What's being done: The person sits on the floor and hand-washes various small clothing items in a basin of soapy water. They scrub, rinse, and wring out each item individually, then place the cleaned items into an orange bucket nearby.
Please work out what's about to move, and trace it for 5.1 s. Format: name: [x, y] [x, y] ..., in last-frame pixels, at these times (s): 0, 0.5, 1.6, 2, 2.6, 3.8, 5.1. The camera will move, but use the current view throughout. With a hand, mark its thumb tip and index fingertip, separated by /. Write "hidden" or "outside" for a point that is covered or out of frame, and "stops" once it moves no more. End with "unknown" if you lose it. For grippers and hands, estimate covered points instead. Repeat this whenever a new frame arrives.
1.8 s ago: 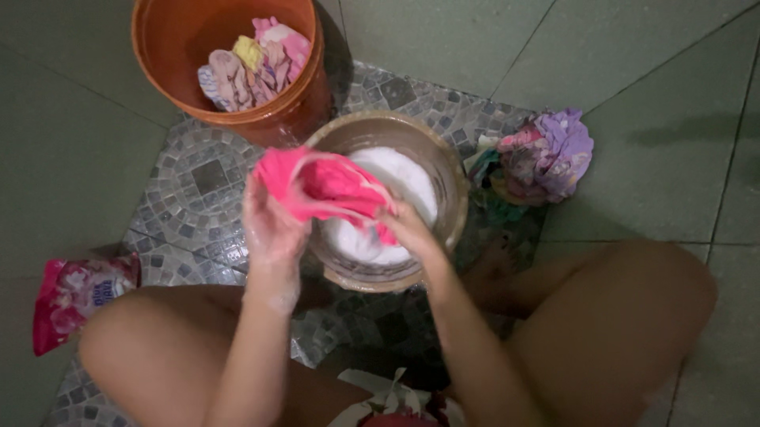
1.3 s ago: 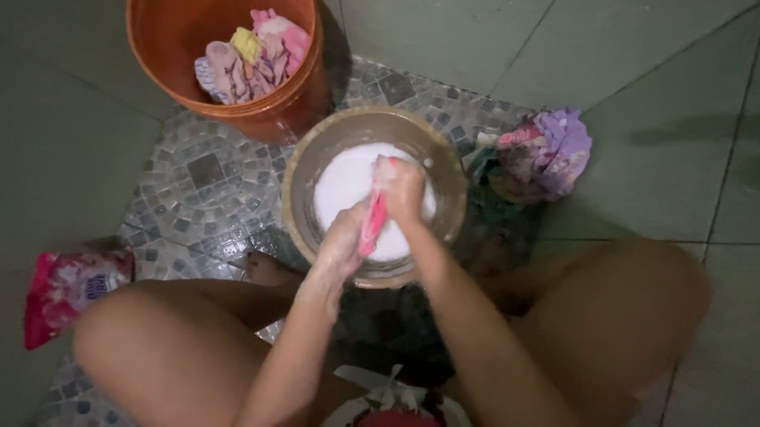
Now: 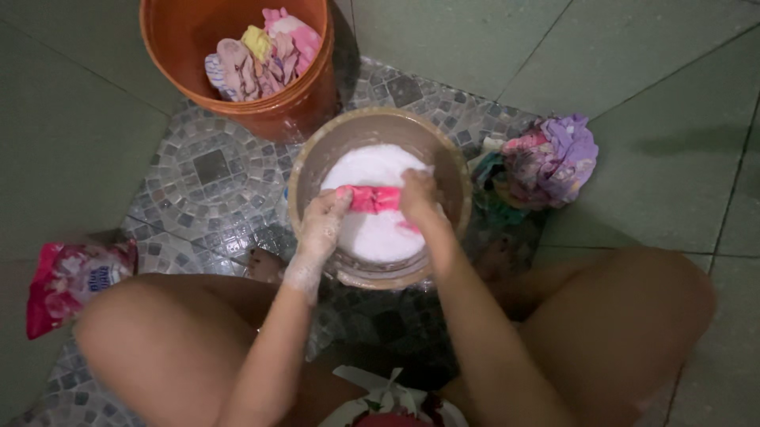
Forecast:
bright pink underwear: [372, 199] [339, 213] [325, 197] [364, 222] [368, 226] [363, 141] outside
left hand: [351, 191]/[361, 196] [315, 189]/[331, 184] [305, 182]/[315, 173] [356, 190]/[370, 187] [371, 240]/[362, 239] [396, 184]/[401, 171] [398, 227]/[374, 200]
right hand: [391, 190]/[398, 177] [349, 228]/[350, 207] [356, 220]/[357, 204] [350, 173]/[362, 189] [398, 243]/[398, 235] [332, 133]/[324, 98] outside

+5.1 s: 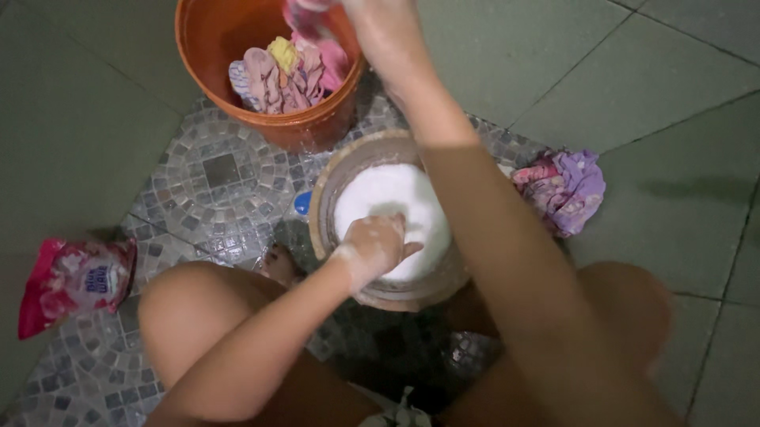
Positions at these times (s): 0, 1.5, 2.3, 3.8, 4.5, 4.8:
bright pink underwear: [309, 17] [297, 53] stops
white garment: hidden [423, 205] [412, 208] [381, 203] [393, 235] [405, 233]
left hand: [420, 247]/[396, 218] [395, 187]/[389, 177] [407, 192]/[420, 194] [350, 180]/[373, 173] [324, 208]/[373, 202] [356, 190]/[411, 198]
right hand: outside [449, 206]/[450, 181] [437, 179]/[424, 182] [379, 208]/[388, 187] [475, 166]/[470, 165] [421, 226]/[425, 187]

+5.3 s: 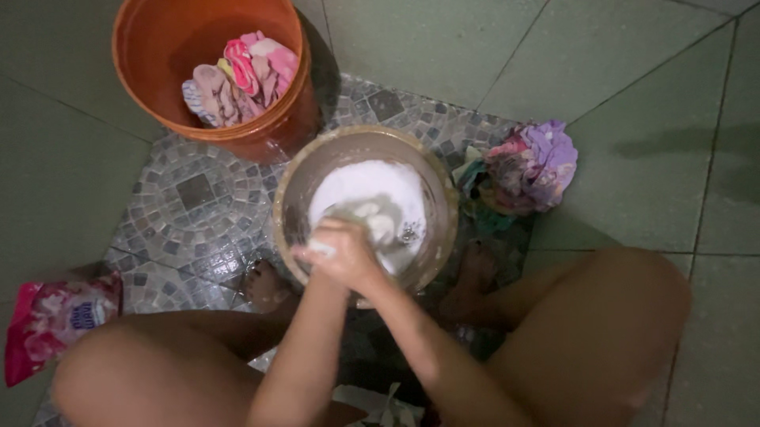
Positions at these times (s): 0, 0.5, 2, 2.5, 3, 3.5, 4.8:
white garment: [350, 237] [369, 223] [348, 216] [327, 217] [318, 206] [344, 214] [344, 250]
left hand: [329, 202]/[360, 194] [339, 202]/[365, 204] [329, 220]/[336, 206] [307, 205]/[323, 200] [282, 189]/[307, 183] [343, 191]/[362, 192] [329, 238]/[339, 246]
right hand: [312, 241]/[327, 237] [385, 178]/[386, 193] [387, 190]/[390, 191] [443, 161]/[444, 165] [336, 240]/[342, 213] [316, 217]/[325, 207] [379, 224]/[383, 213]

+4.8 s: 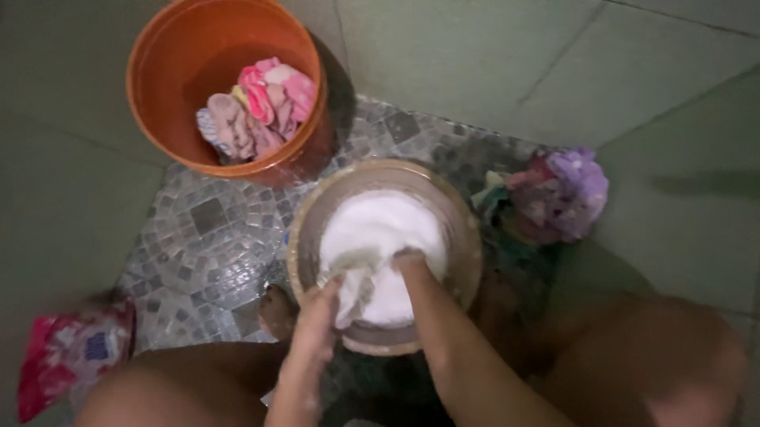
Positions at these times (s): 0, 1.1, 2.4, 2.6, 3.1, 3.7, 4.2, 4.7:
white garment: [354, 291] [359, 286] [337, 297] [329, 295] [341, 293] [380, 271] [355, 301] [396, 281]
bunch of purple and pink clothes: [563, 192] [557, 185] [429, 227] [379, 251] hidden hidden hidden hidden
left hand: [338, 279]/[348, 285] [352, 274]/[350, 292] [320, 286]/[317, 273] [317, 285]/[326, 275] [330, 282]/[344, 275] [355, 260]/[369, 247] [365, 258]/[378, 252] [374, 267]/[379, 260]
right hand: [387, 250]/[391, 238] [564, 192]/[574, 186] [474, 220]/[482, 190] [384, 256]/[392, 210] [369, 279]/[366, 241] [388, 277]/[384, 250] [347, 275]/[348, 267] [422, 199]/[429, 208]

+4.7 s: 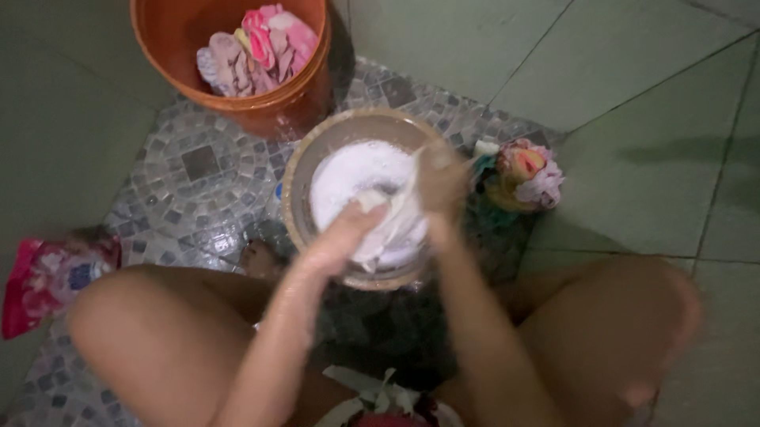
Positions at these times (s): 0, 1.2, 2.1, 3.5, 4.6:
white garment: [392, 223] [359, 226] [349, 209] [334, 227] [330, 186]
left hand: [373, 207]/[377, 206] [373, 194]/[383, 200] [326, 172]/[348, 167] [326, 190]/[355, 190] [265, 174]/[306, 155]
right hand: [423, 145]/[428, 157] [361, 184]/[366, 183] [339, 225]/[350, 204] [328, 196]/[341, 200] [353, 211]/[363, 179]

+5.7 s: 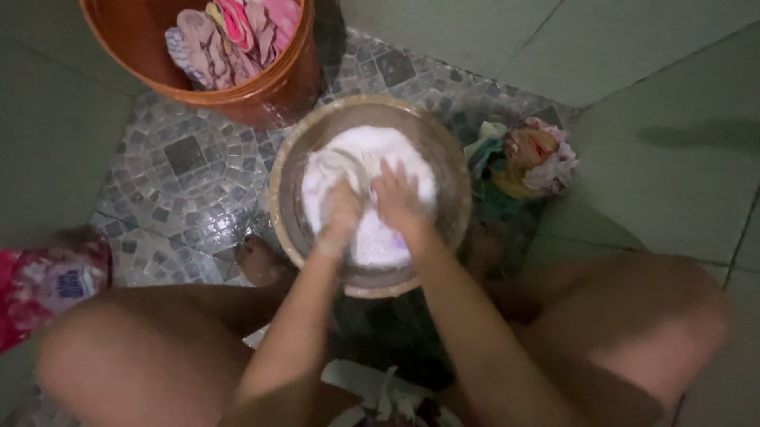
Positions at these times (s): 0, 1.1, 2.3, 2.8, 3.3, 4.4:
white garment: [329, 180] [370, 171] [338, 147] [324, 173] [145, 23] [173, 79]
lavender garment: hidden [368, 261] [368, 261] [368, 261] [368, 261] [399, 199]
left hand: [356, 194]/[353, 190] [373, 191]/[363, 140] [378, 192]/[368, 172] [382, 195]/[362, 161] [370, 248]/[362, 208] [373, 221]/[382, 195]
right hand: [380, 196]/[377, 179] [443, 121]/[412, 111] [342, 127]/[335, 106] [337, 80]/[335, 144] [289, 33]/[298, 22] [413, 179]/[397, 151]

